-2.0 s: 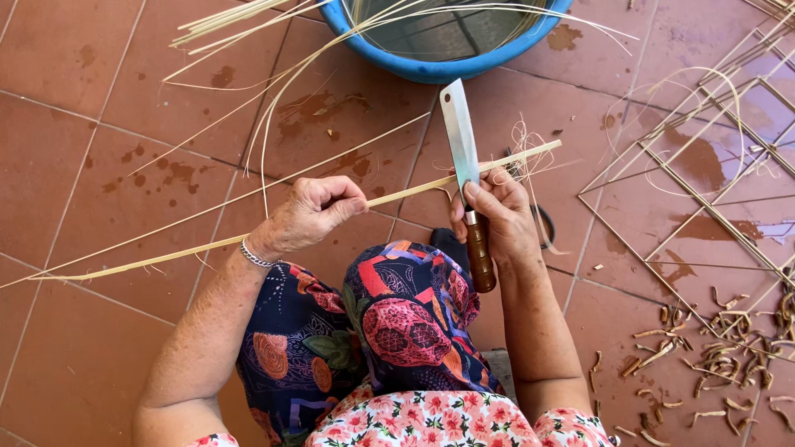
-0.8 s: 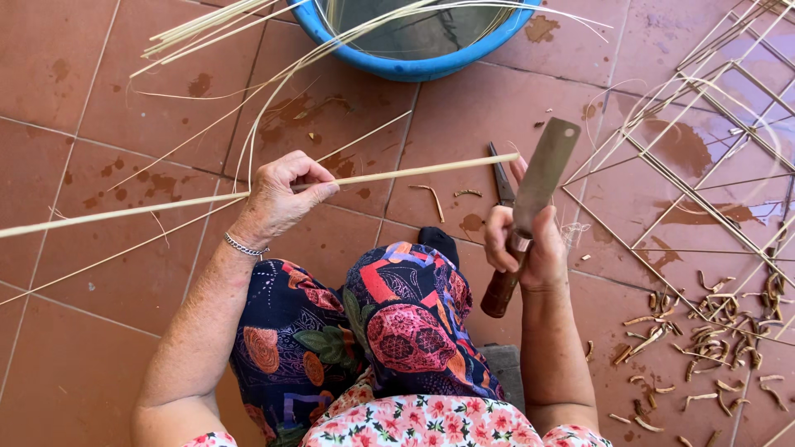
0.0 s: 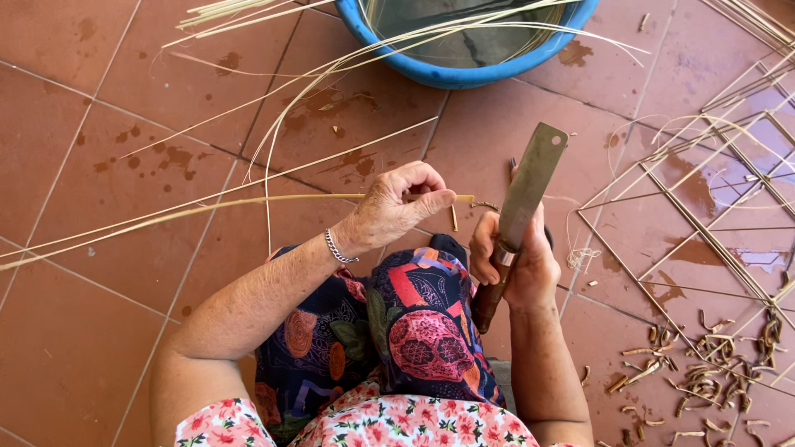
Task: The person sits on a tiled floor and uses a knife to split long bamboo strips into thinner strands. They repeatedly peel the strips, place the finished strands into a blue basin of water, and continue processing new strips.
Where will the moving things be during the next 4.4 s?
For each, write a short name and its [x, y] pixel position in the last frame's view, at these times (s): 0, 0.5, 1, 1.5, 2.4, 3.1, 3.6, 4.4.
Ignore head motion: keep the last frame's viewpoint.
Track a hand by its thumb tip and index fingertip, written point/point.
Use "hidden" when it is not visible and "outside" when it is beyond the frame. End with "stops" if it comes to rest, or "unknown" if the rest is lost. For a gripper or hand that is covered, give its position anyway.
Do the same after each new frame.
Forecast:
cleaver knife with wooden handle: [513, 227] [495, 247] [491, 249] [490, 252] [483, 245] [511, 241] [506, 244] [502, 245]
long flat bamboo strip: [286, 196] [276, 206] [275, 216] [275, 216] [278, 225] [278, 212] stops
left hand: [450, 199]/[441, 199] [455, 209]/[456, 205] [455, 213]/[453, 212] [456, 216]/[450, 217] [463, 223]/[456, 220] [447, 211]/[448, 210] stops
right hand: [545, 216]/[516, 170] [519, 227]/[474, 196] [520, 237]/[469, 203] [516, 241]/[467, 206] [506, 231]/[470, 213] [540, 228]/[480, 201] [534, 237]/[479, 203] [529, 233]/[477, 202]

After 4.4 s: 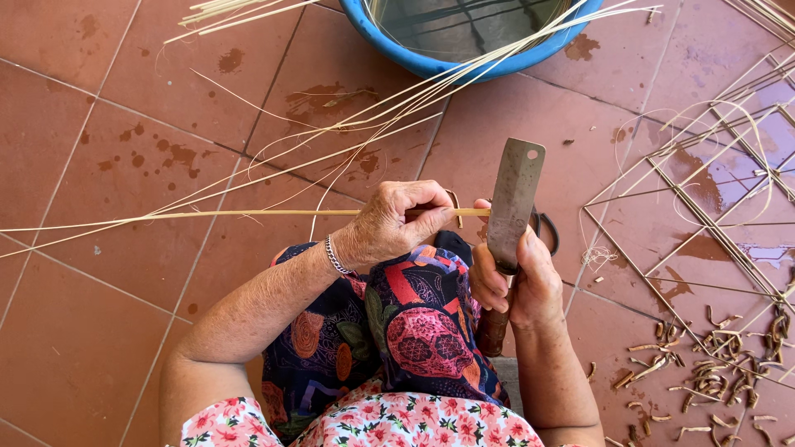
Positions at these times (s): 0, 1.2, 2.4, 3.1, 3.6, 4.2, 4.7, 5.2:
cleaver knife with wooden handle: [506, 245] [484, 237] [490, 224] [491, 206] [569, 182] [602, 146] [615, 122] [621, 150]
long flat bamboo strip: [286, 212] [290, 228] [299, 228] [239, 247] [180, 266] [224, 253] [420, 185] [420, 170]
thin split bamboo strand: hidden hidden hidden hidden hidden hidden [576, 105] [555, 132]
left hand: [450, 214]/[449, 215] [459, 220]/[452, 220] [464, 201]/[451, 204] [505, 195]/[506, 160] [577, 141]/[585, 126] [617, 111]/[606, 99] [476, 96]/[466, 93] [237, 113]/[236, 107]
right hand: [533, 234]/[480, 202] [510, 225]/[464, 212] [515, 199]/[466, 206] [507, 174]/[479, 184] [582, 151]/[564, 168] [623, 115]/[595, 129] [649, 94]/[616, 107] [652, 122]/[625, 129]

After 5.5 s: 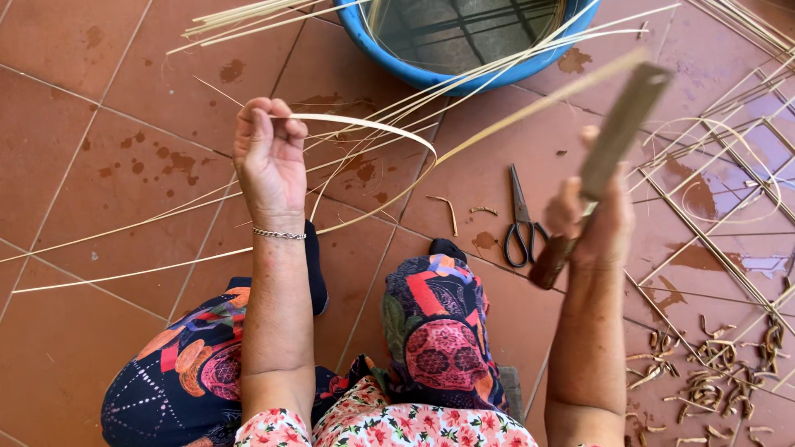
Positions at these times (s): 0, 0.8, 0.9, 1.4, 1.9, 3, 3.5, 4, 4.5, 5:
cleaver knife with wooden handle: [598, 176] [457, 217] [459, 211] [484, 199] [551, 188] [609, 187] [456, 198] [452, 193] [508, 189] [553, 185]
long flat bamboo strip: [429, 168] [465, 158] [467, 161] [393, 173] [403, 168] [373, 137] [363, 148] [357, 143] [350, 163] [315, 160]
thin split bamboo strand: [540, 104] [567, 115] [566, 113] [556, 156] [604, 152] [600, 153] [615, 138] [614, 103] [566, 156] [581, 156]
left hand: [256, 116]/[263, 106] [487, 164]/[462, 144] [470, 150]/[457, 152] [325, 159]/[344, 163] [310, 164]/[327, 167] [195, 129]/[223, 132] [217, 128]/[249, 127] [422, 153]/[427, 154] [310, 154]/[327, 156] [260, 153]/[278, 156]
right hand: [621, 165]/[583, 143] [460, 179]/[446, 185] [463, 176]/[449, 183] [498, 176]/[481, 178] [570, 166]/[547, 166] [637, 162]/[610, 155] [463, 172]/[452, 184] [462, 168]/[448, 179] [527, 167]/[504, 168] [574, 163]/[549, 165]

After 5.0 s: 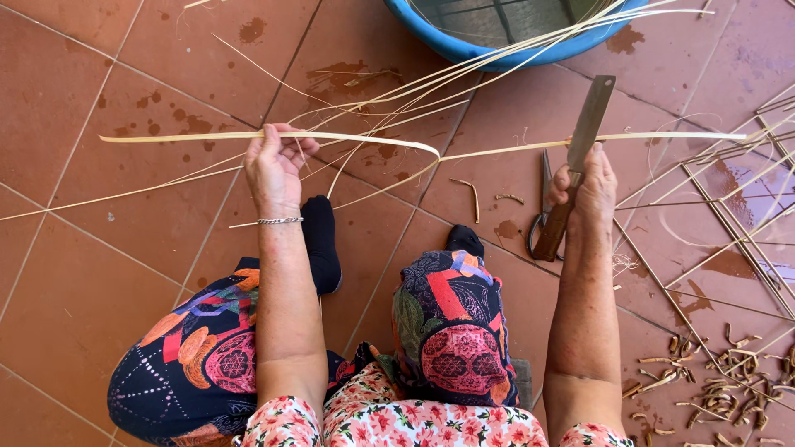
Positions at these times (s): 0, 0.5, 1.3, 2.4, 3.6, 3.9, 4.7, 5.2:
cleaver knife with wooden handle: [575, 168] [543, 175] [442, 176] [556, 173] [427, 183] [439, 184] [418, 190] [421, 190]
long flat bamboo strip: [323, 135] [322, 111] [296, 121] [250, 123] [250, 123] [249, 82] [256, 75] [291, 39]
thin split bamboo strand: [609, 137] [625, 67] [689, 74] [622, 133] [602, 55] [608, 83] [607, 35] [613, 35]
left hand: [265, 127]/[285, 130] [248, 108]/[274, 107] [427, 128]/[426, 130] [246, 110]/[268, 111] [409, 149]/[407, 148] [353, 136]/[358, 140] [353, 124]/[359, 127] [405, 126]/[408, 114]
right hand: [600, 144]/[573, 145] [562, 148]/[532, 158] [441, 146]/[431, 158] [580, 147]/[552, 151] [432, 159]/[419, 172] [448, 160]/[425, 164] [419, 167]/[403, 181] [420, 163]/[409, 179]

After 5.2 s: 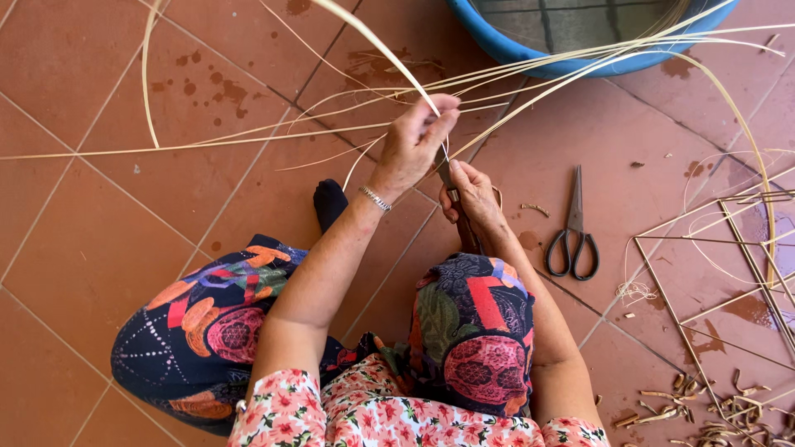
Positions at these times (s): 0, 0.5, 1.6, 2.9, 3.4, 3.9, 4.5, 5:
cleaver knife with wooden handle: [451, 189] [442, 193] [437, 223] [533, 165] [539, 188] [490, 218] [679, 190] [645, 162]
long flat bamboo strip: [348, 17] [496, 43] [309, 41] [521, 49] [540, 109] [405, 24] [502, 28] [416, 95]
thin split bamboo strand: [677, 55] [633, 52] [710, 75] outside stops
left hand: [450, 121]/[453, 110] [479, 129]/[476, 141] [488, 14]/[477, 44] [459, 216]/[466, 215] [482, 127]/[493, 146] [410, 14]/outside [453, 37]/[484, 21] [383, 95]/[399, 83]
right hand: [454, 161]/[440, 176] [446, 171]/[432, 185] [436, 219]/[430, 219] [524, 149]/[510, 136] [514, 182]/[509, 163] [468, 228]/[471, 198] [750, 187]/[675, 110] [709, 131]/[644, 93]

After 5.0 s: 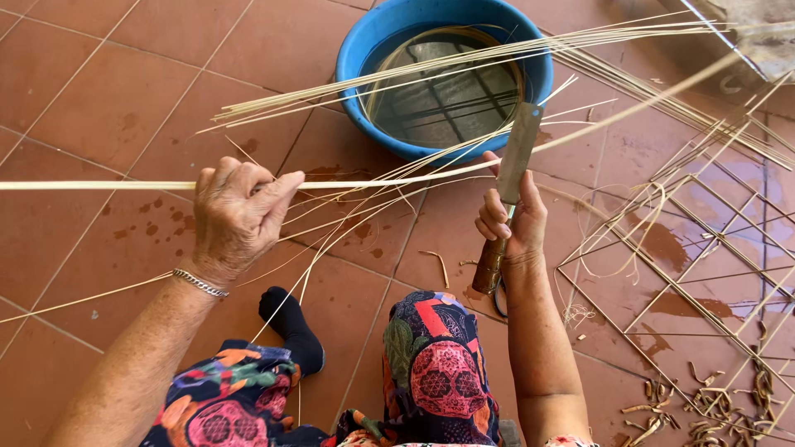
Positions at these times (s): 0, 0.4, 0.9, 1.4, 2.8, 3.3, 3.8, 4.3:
cleaver knife with wooden handle: [507, 199] [499, 210] [427, 233] [480, 238] [456, 297] stops
long flat bamboo strip: [323, 185] [283, 198] [395, 216] [253, 250] [435, 259] [437, 261] [266, 306] [254, 296]
left hand: [295, 188]/[302, 177] [219, 211]/[221, 210] [389, 215]/[387, 207] [352, 213]/[357, 202] [430, 263]/[427, 265] [431, 265]/[429, 266] [431, 271]/[426, 271] [420, 273]/[420, 271]
right hand: [534, 169]/[488, 155] [521, 180]/[477, 178] [441, 207]/[405, 204] [501, 219]/[462, 199] [483, 284]/[436, 257] [483, 288]/[437, 259] [481, 287]/[437, 265] [490, 287]/[445, 258]

